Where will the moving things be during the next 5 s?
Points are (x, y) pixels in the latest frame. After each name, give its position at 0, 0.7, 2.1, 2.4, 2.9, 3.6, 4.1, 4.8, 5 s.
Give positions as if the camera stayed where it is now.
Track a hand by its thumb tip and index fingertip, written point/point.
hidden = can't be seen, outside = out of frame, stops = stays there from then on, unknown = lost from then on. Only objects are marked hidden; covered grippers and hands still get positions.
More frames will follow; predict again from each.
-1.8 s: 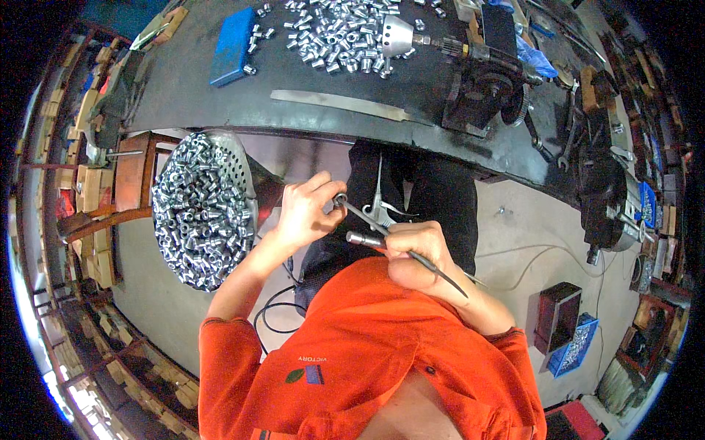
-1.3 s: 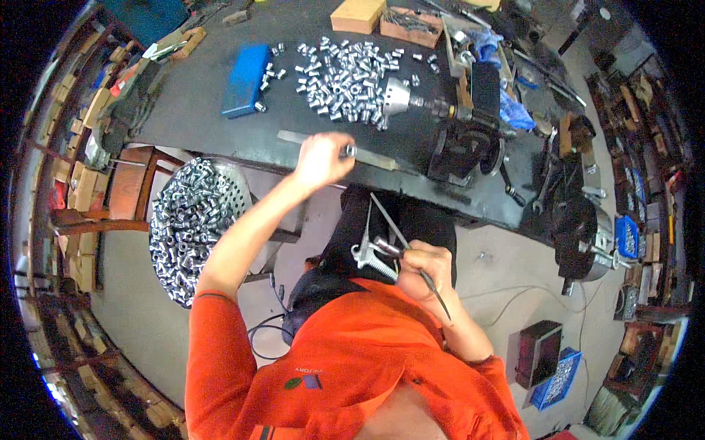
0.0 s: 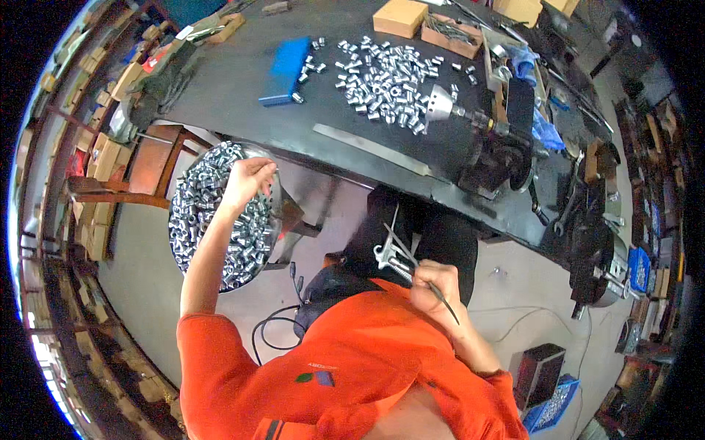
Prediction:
thin metal hand file: (423, 273) (397, 269) (419, 262) (424, 267) (417, 270) (418, 273) (412, 278) (399, 282) (416, 280)
cylindrical metal plug gauge: (402, 266) (375, 261) (397, 261) (404, 258) (395, 265) (397, 266) (385, 271) (376, 270) (389, 267)
small silver metal fitting: hidden (358, 253) (372, 172) (371, 71) hidden hidden hidden hidden hidden
small silver metal fitting: hidden hidden hidden hidden hidden (249, 180) (355, 262) (360, 264) (349, 251)
left hand: (277, 172)/(280, 173) (361, 254)/(365, 251) (371, 175)/(376, 162) (382, 83)/(376, 68) (244, 190)/(246, 183) (253, 187)/(251, 178) (340, 253)/(362, 258) (363, 274)/(367, 262) (353, 260)/(357, 248)
right hand: (410, 289)/(426, 288) (388, 288)/(398, 282) (405, 284)/(423, 285) (410, 284)/(429, 287) (410, 285)/(424, 286) (403, 289)/(420, 290) (401, 300)/(415, 294) (390, 299)/(400, 292) (402, 301)/(416, 292)

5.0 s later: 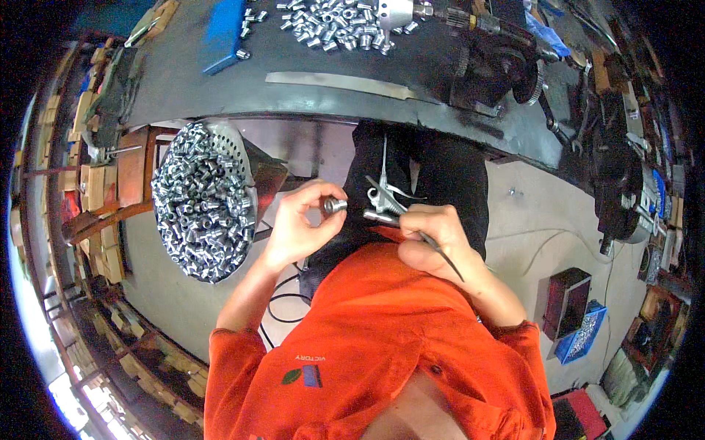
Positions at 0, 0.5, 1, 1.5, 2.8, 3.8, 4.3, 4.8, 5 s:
thin metal hand file: (416, 229) (402, 258) (404, 231) (430, 221) (399, 218) (415, 235) (392, 226) (436, 205) (427, 209)
cylindrical metal plug gauge: (381, 218) (368, 265) (367, 227) (404, 218) (361, 210) (382, 236) (350, 223) (407, 202) (398, 206)
small silver metal fitting: (334, 206) (330, 198) (345, 173) hidden hidden hidden hidden hidden hidden
small silver metal fitting: hidden hidden hidden hidden (327, 192) (317, 172) (335, 179) (350, 64) outside
left hand: (341, 215)/(342, 200) (330, 205)/(328, 189) (344, 179)/(345, 161) (306, 22)/(302, 10) (330, 207)/(334, 187) (319, 177)/(320, 161) (337, 186)/(338, 168) (353, 71)/(352, 56) (338, 9)/outside
right hand: (403, 256)/(419, 243) (395, 295)/(421, 274) (392, 255)/(408, 244) (420, 246)/(441, 242) (388, 238)/(401, 231) (402, 264)/(427, 254) (380, 249)/(395, 239) (432, 223)/(445, 232) (421, 218)/(439, 231)

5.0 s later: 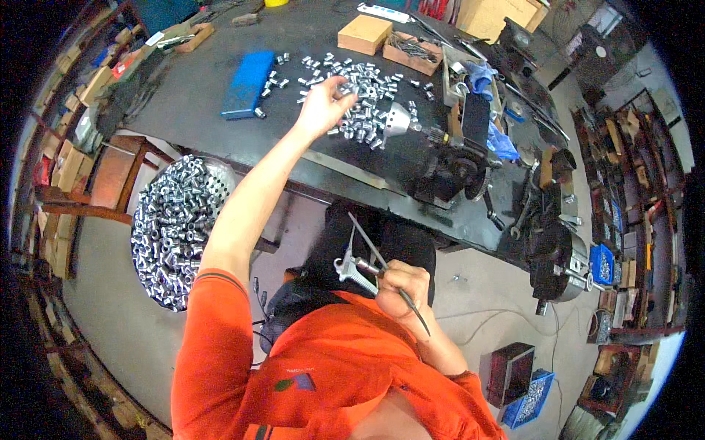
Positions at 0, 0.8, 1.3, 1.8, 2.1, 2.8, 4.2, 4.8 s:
thin metal hand file: (391, 273) (387, 276) (377, 277) (367, 275) (370, 271) (379, 285) (389, 270) (388, 274)
cylindrical metal plug gauge: (369, 268) (367, 274) (353, 272) (345, 263) (347, 262) (356, 288) (374, 267) (369, 269)
small silver metal fitting: hidden (217, 191) (313, 248) (331, 257) (335, 256) (310, 231) hidden hidden
left hand: (355, 103)/(349, 88) (218, 196)/(214, 189) (312, 258)/(315, 245) (329, 265)/(334, 251) (335, 265)/(341, 249) (311, 234)/(314, 223) (207, 172)/(216, 165) (203, 195)/(202, 190)
right hand: (385, 280)/(399, 290) (381, 284)/(396, 291) (365, 296)/(381, 292) (358, 287)/(368, 284) (357, 286)/(368, 282) (371, 310)/(392, 302) (387, 283)/(395, 286) (382, 287)/(392, 289)

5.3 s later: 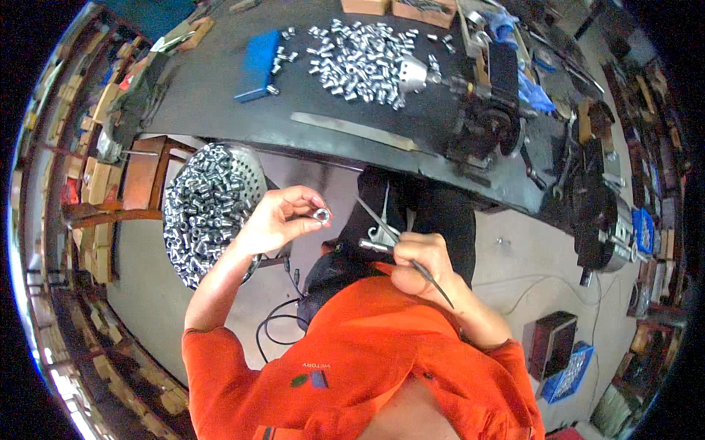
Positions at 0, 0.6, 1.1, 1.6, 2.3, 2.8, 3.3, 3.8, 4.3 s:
thin metal hand file: (407, 252) (390, 241) (413, 249) (390, 256) (423, 239) (417, 239) (420, 243) (410, 242) (404, 238)
cylindrical metal plug gauge: (377, 246) (365, 239) (384, 247) (352, 246) (401, 237) (399, 238) (399, 239) (383, 237) (381, 231)
small silver metal fitting: (322, 216) (349, 233) (329, 204) (347, 212) (334, 51) hidden hidden hidden hidden
small silver metal fitting: hidden hidden hidden hidden hidden hidden hidden (342, 220) (368, 226)
left hand: (318, 222)/(321, 206) (350, 244)/(356, 229) (335, 210)/(337, 197) (347, 219)/(352, 203) (341, 63)/(335, 50) (231, 179)/(230, 171) (230, 156)/(234, 155) (348, 232)/(345, 218) (366, 235)/(369, 218)
right hand: (396, 272)/(413, 265) (381, 266)/(391, 258) (401, 278)/(421, 267) (374, 274)/(392, 262) (415, 249)/(432, 257) (413, 253)/(425, 255) (413, 253)/(431, 258) (397, 262)/(413, 257) (391, 259)/(400, 251)

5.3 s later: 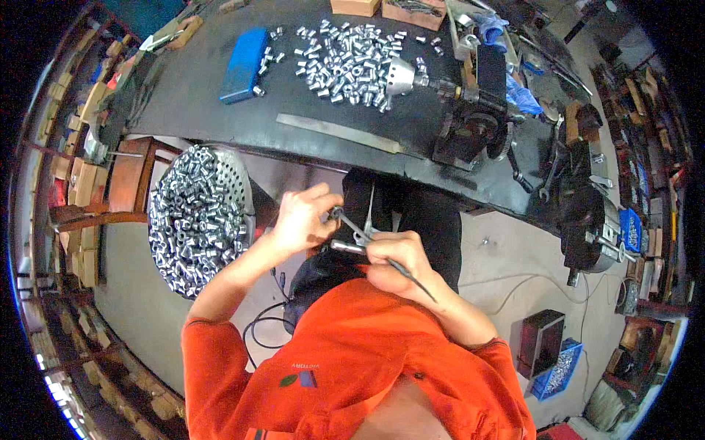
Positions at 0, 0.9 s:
thin metal hand file: (386, 254) (404, 241)
cylindrical metal plug gauge: (349, 247) (382, 238)
left hand: (335, 220)/(338, 203) (289, 89)/(290, 83)
right hand: (369, 272)/(387, 263) (396, 251)/(411, 257)

